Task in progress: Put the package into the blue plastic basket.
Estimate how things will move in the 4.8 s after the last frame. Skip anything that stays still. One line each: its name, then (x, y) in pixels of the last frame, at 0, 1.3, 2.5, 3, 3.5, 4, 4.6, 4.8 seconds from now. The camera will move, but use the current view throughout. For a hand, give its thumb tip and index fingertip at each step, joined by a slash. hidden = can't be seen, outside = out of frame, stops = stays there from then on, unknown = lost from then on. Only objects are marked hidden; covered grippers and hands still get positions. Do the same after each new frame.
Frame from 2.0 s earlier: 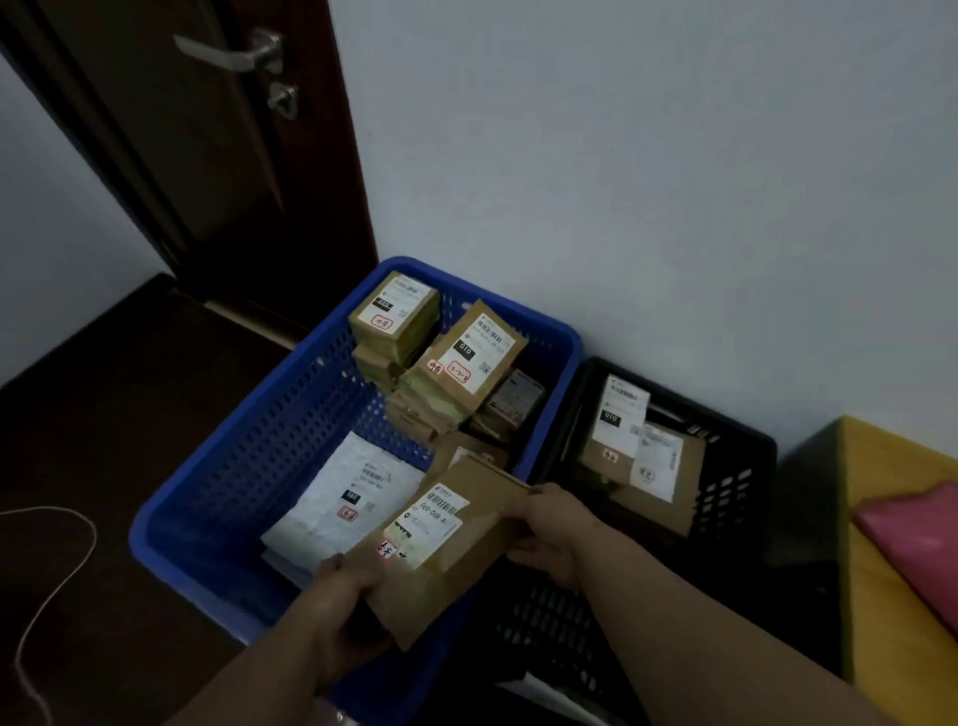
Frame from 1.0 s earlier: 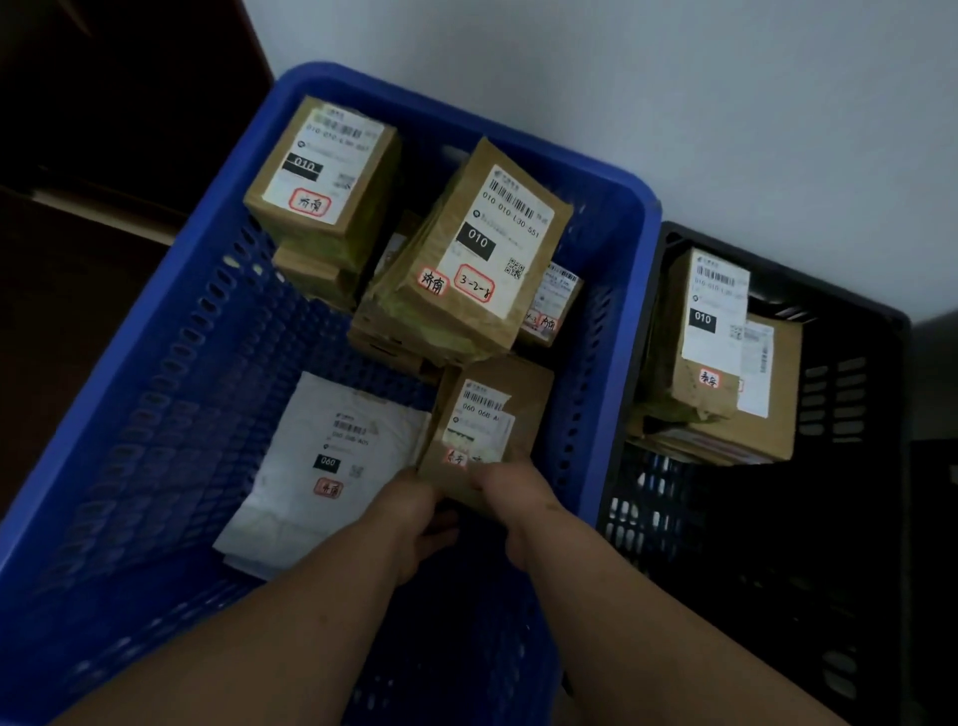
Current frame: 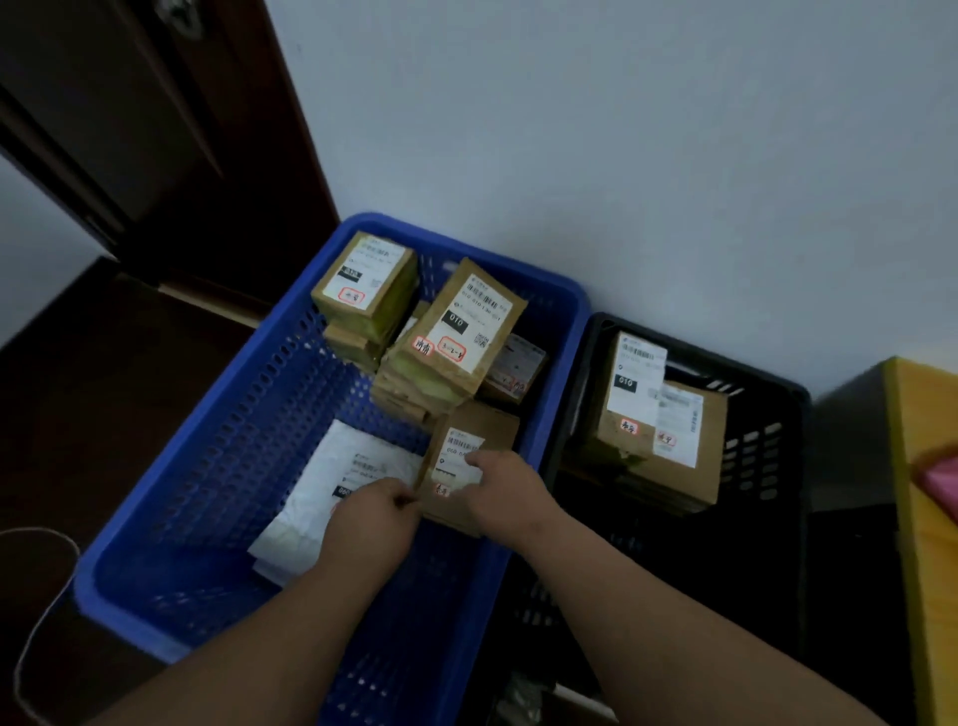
left hand: (416, 501)/(421, 498) outside outside outside outside outside outside outside
right hand: (466, 489)/(468, 471) outside outside outside outside outside outside outside

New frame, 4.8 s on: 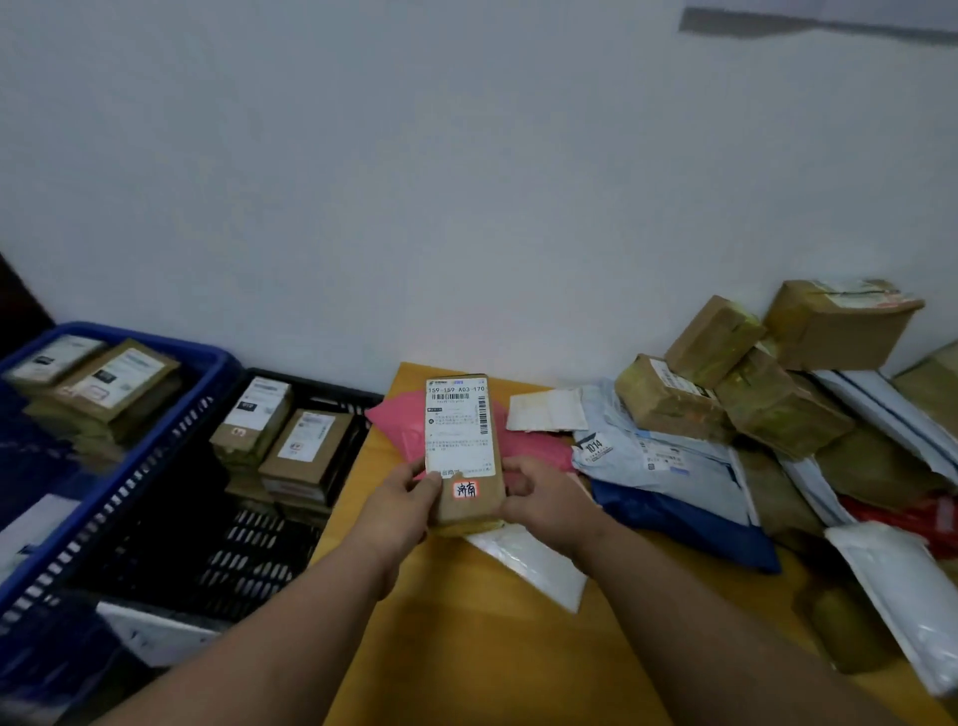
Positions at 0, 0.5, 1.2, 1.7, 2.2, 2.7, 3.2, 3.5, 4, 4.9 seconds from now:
small narrow cardboard box with long white label: (463, 451) (129, 463) (72, 424) outside outside (42, 364) (74, 354) (61, 356) (60, 377) (125, 365)
taped cardboard box with 010 label and two red stickers: (114, 382) (114, 382) (114, 382) (114, 382) (114, 382) (114, 382) (127, 374) (139, 382) (105, 382) (126, 383)
left hand: (435, 468)/(433, 453) (178, 483)/(191, 480) (110, 455)/(123, 460) (25, 420)/(50, 421) (22, 422)/(42, 425) (59, 414)/(71, 421) (72, 394)/(103, 391) (86, 389)/(107, 387) (45, 405)/(68, 374) (69, 416)/(88, 385)
right hand: (488, 507)/(492, 468) (200, 527)/(249, 489) (158, 482)/(183, 454) (50, 433)/(95, 414) (35, 441)/(77, 430) (42, 417)/(126, 418) (64, 393)/(166, 398) (55, 393)/(155, 400) (67, 417)/(151, 418) (125, 421)/(157, 412)

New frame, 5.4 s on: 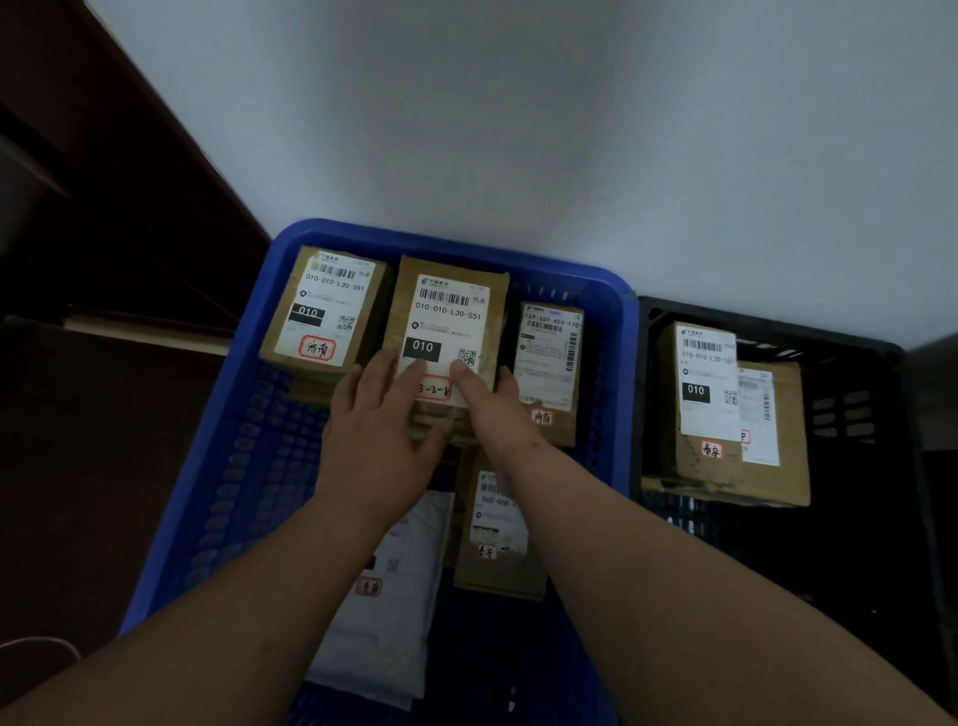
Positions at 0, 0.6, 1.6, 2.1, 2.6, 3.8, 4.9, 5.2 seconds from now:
taped cardboard box with 010 label and two red stickers: (445, 337) (435, 328) (437, 325) (475, 339) (442, 327) (455, 334) (446, 327) (446, 327)
left hand: (448, 422)/(420, 363) (414, 392)/(402, 357) (398, 375)/(388, 334) (425, 387)/(402, 333) (402, 382)/(379, 341) (405, 388)/(368, 353) outside/(868, 698) outside
right hand: (442, 358)/(485, 365) (439, 351)/(467, 358) (436, 339)/(474, 343) (473, 352)/(508, 336) (431, 367)/(471, 353) (469, 378)/(512, 362) outside outside

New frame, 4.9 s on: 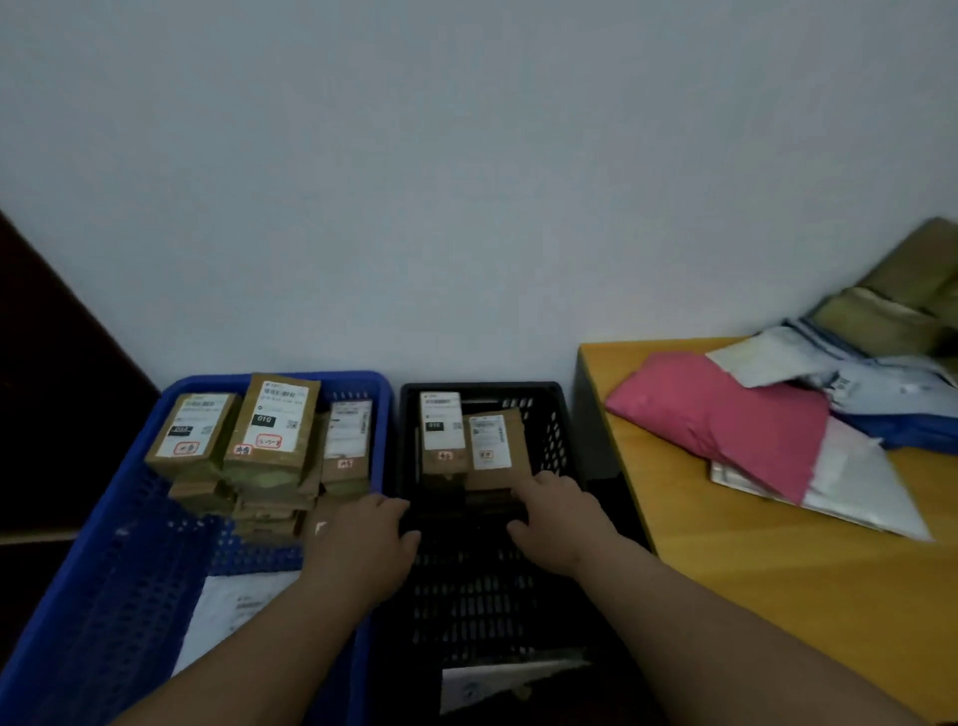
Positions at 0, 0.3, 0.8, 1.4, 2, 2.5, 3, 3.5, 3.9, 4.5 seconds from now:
small white padded pouch marked 2013: hidden outside outside outside outside outside outside outside (768, 493) (443, 540)
left hand: (423, 520)/(411, 486) (563, 514)/(546, 491) (838, 527)/(802, 500) outside/(947, 430) outside outside outside (914, 454)/(914, 464) (718, 483)/(702, 487) (389, 565)/(400, 566)
right hand: (506, 516)/(512, 490) (689, 528)/(684, 498) outside/(957, 536) outside outside outside outside outside/(951, 412) (776, 440)/(754, 425) (476, 487)/(461, 482)

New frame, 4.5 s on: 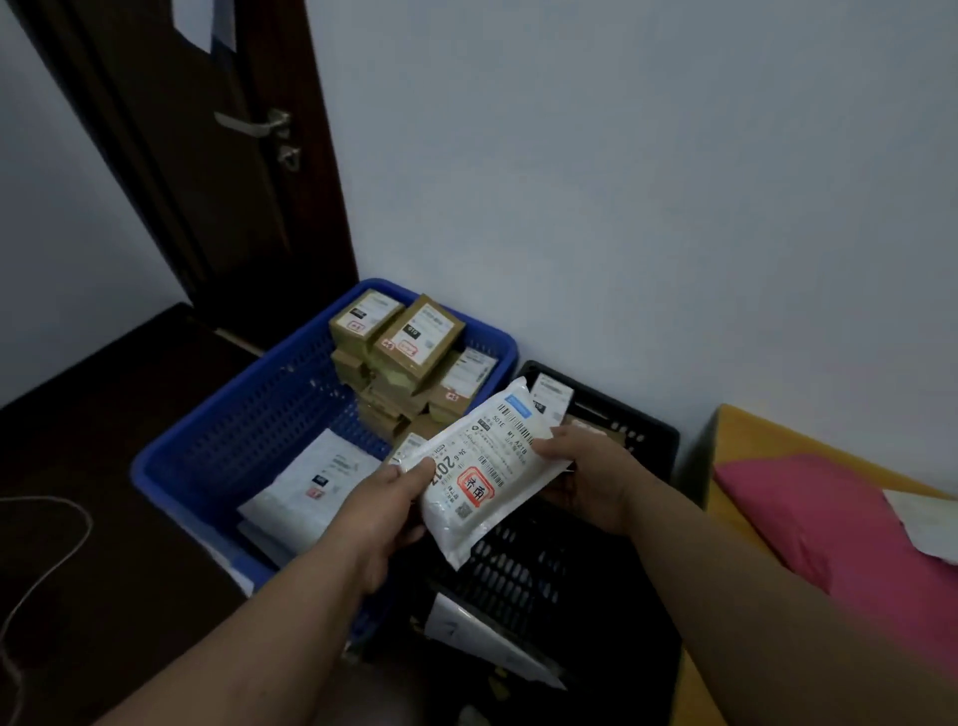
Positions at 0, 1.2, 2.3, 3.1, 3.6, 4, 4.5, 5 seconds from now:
small white padded pouch marked 2013: (482, 469) (330, 515) (323, 535) hidden hidden hidden hidden hidden
left hand: (434, 460)/(441, 468) (313, 503)/(307, 504) (358, 475)/(364, 458) (625, 608)/(622, 550) outside/(941, 695) outside outside outside
right hand: (532, 449)/(523, 440) (350, 488)/(386, 477) (405, 469)/(420, 465) outside outside outside outside outside

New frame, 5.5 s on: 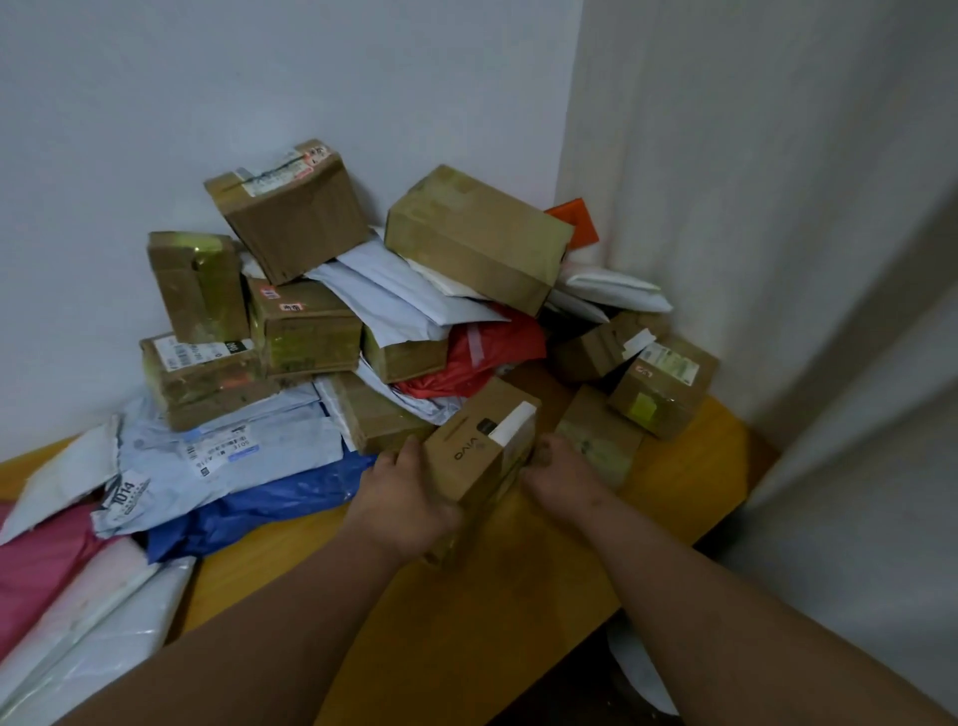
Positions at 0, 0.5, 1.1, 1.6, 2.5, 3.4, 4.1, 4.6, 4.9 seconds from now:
brown vivo cardboard box with yellow tape: (476, 457) (408, 464) (211, 560) outside (39, 633) outside hidden hidden outside
left hand: (460, 505)/(412, 432) (383, 611)/(367, 496) outside/(38, 696) outside outside unknown
right hand: (521, 471)/(525, 453) (376, 464)/(469, 461) (10, 715)/(270, 548) outside outside/(77, 681) outside unknown

